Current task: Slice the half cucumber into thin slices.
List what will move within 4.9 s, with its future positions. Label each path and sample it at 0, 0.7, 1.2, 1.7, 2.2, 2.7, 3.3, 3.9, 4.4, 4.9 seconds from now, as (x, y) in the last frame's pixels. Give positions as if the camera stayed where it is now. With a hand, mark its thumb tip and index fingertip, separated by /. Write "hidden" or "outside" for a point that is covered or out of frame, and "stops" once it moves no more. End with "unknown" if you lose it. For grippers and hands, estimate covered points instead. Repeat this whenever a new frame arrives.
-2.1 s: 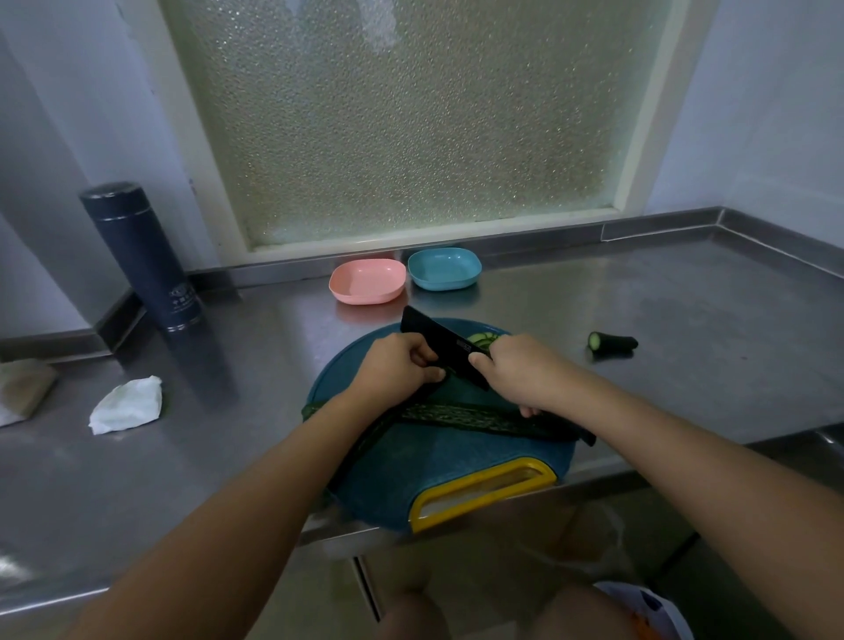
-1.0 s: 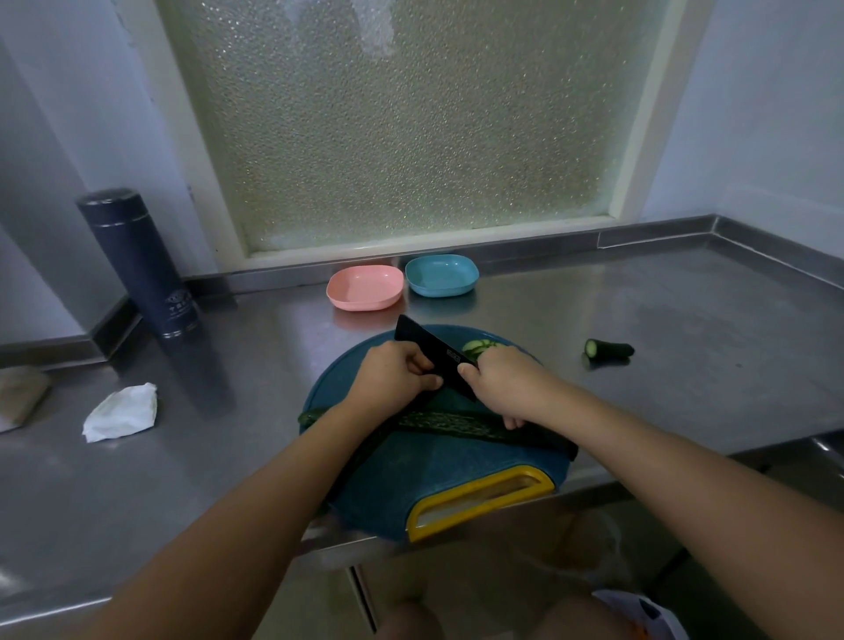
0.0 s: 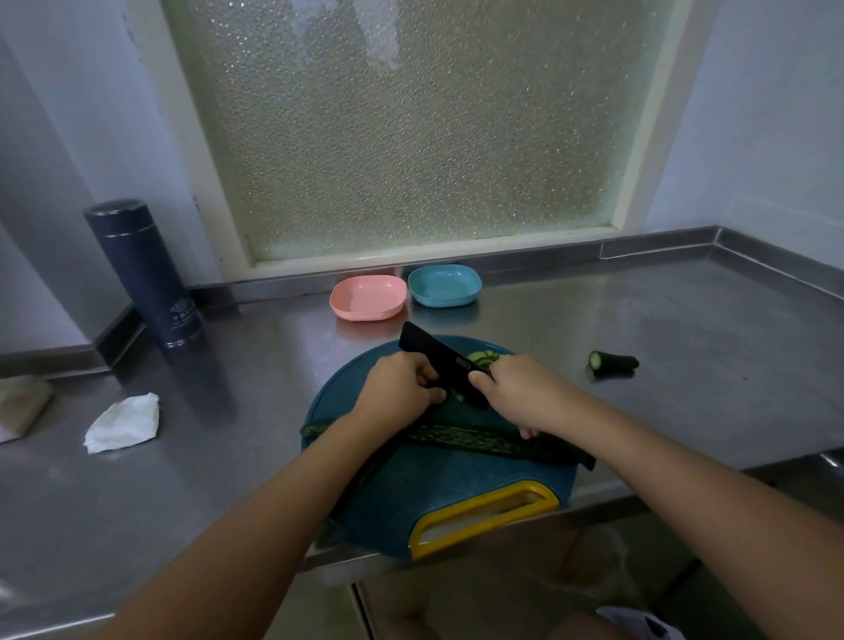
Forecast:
black kitchen knife: (458, 371) (456, 376) (453, 372) (448, 375) (456, 373) (442, 375) (452, 376) (447, 376) (449, 377) (440, 377)
right hand: (472, 366)/(496, 402) (468, 371)/(495, 411) (465, 367)/(492, 409) (460, 370)/(485, 405) (469, 372)/(494, 409) (451, 371)/(480, 410) (463, 371)/(492, 411) (458, 371)/(486, 410) (460, 372)/(491, 411) (451, 368)/(476, 400)

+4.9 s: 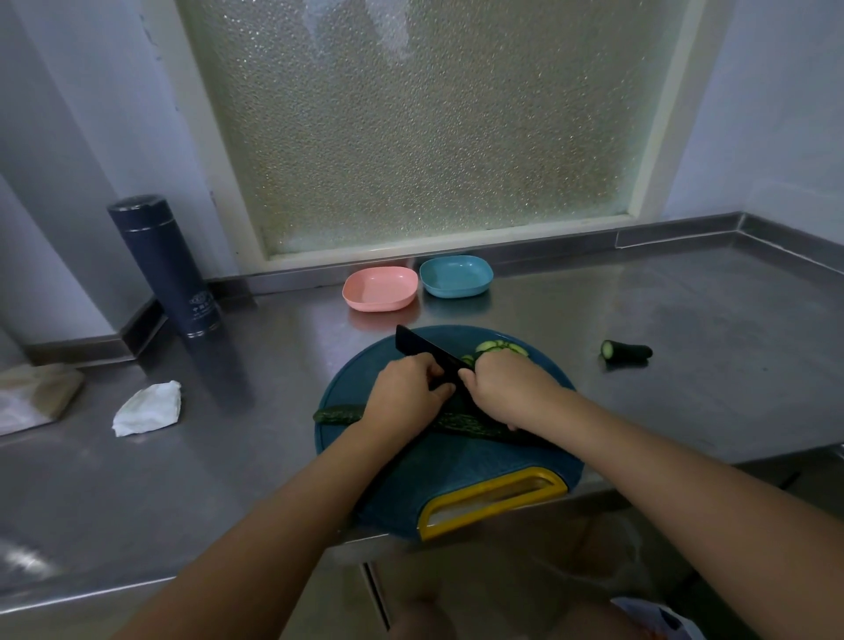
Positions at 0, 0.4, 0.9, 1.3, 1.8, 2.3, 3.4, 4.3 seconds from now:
right hand: (461, 356)/(485, 388) (468, 360)/(497, 398) (476, 362)/(505, 396) (468, 358)/(496, 394) (473, 360)/(497, 392) (479, 362)/(504, 385) (472, 367)/(498, 405) (457, 361)/(481, 393)

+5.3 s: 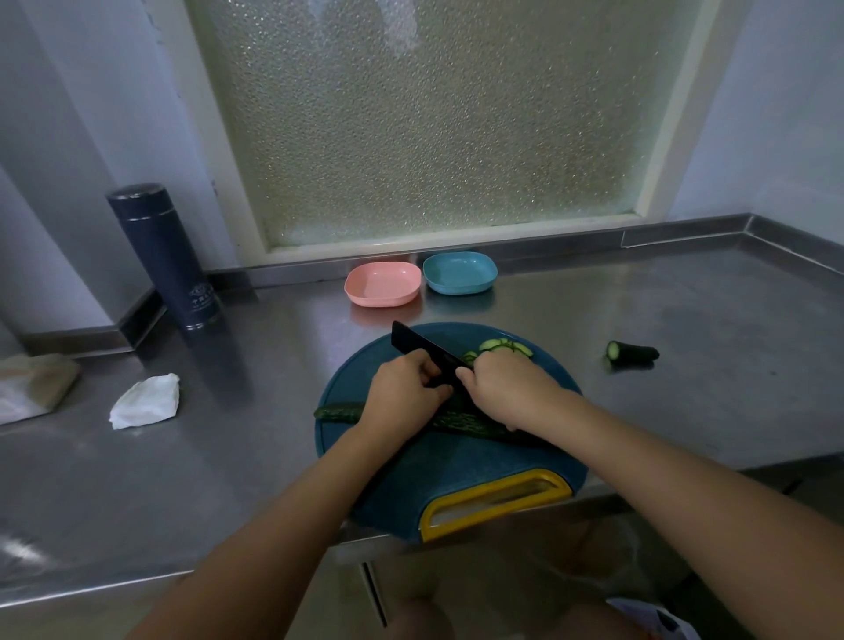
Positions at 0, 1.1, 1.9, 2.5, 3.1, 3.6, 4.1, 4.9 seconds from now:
right hand: (457, 358)/(481, 389) (458, 359)/(483, 388) (471, 360)/(499, 400) (468, 358)/(496, 396) (461, 357)/(488, 397) (464, 360)/(494, 401) (472, 362)/(497, 400) (454, 359)/(481, 392)

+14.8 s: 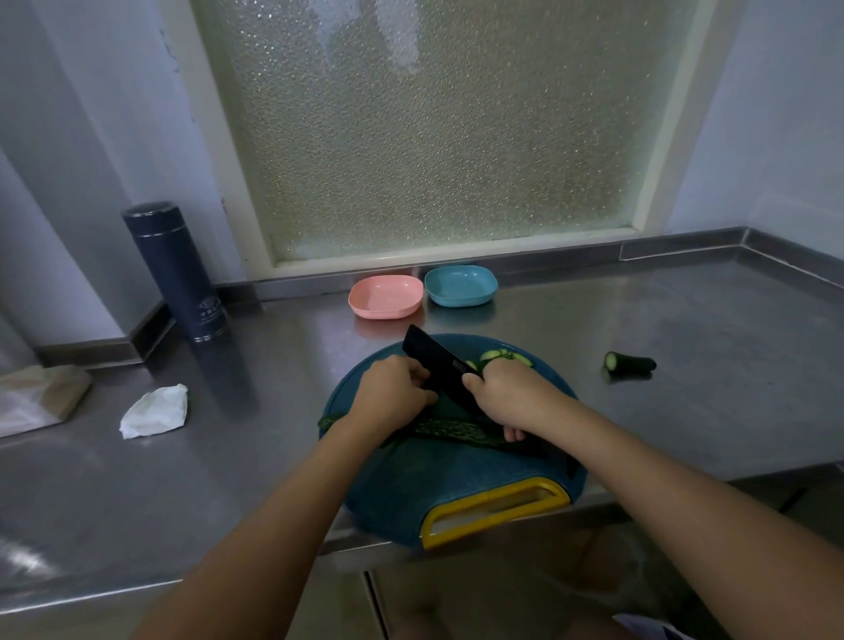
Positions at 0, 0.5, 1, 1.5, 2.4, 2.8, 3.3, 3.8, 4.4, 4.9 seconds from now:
half cucumber with trimmed end: (402, 433) (406, 433) (403, 437) (412, 418) (426, 385) (418, 380) (419, 376) (425, 376) (421, 378) (419, 379)
long half cucumber: (454, 429) (454, 429) (454, 429) (454, 429) (454, 429) (452, 432) (444, 443) stops
right hand: (467, 373)/(490, 407) (464, 372)/(485, 403) (452, 370)/(476, 397) (461, 367)/(484, 395) (472, 368)/(495, 401) (476, 368)/(499, 398) (471, 367)/(495, 398) (474, 362)/(493, 390) (469, 372)/(489, 403) (458, 365)/(477, 395)

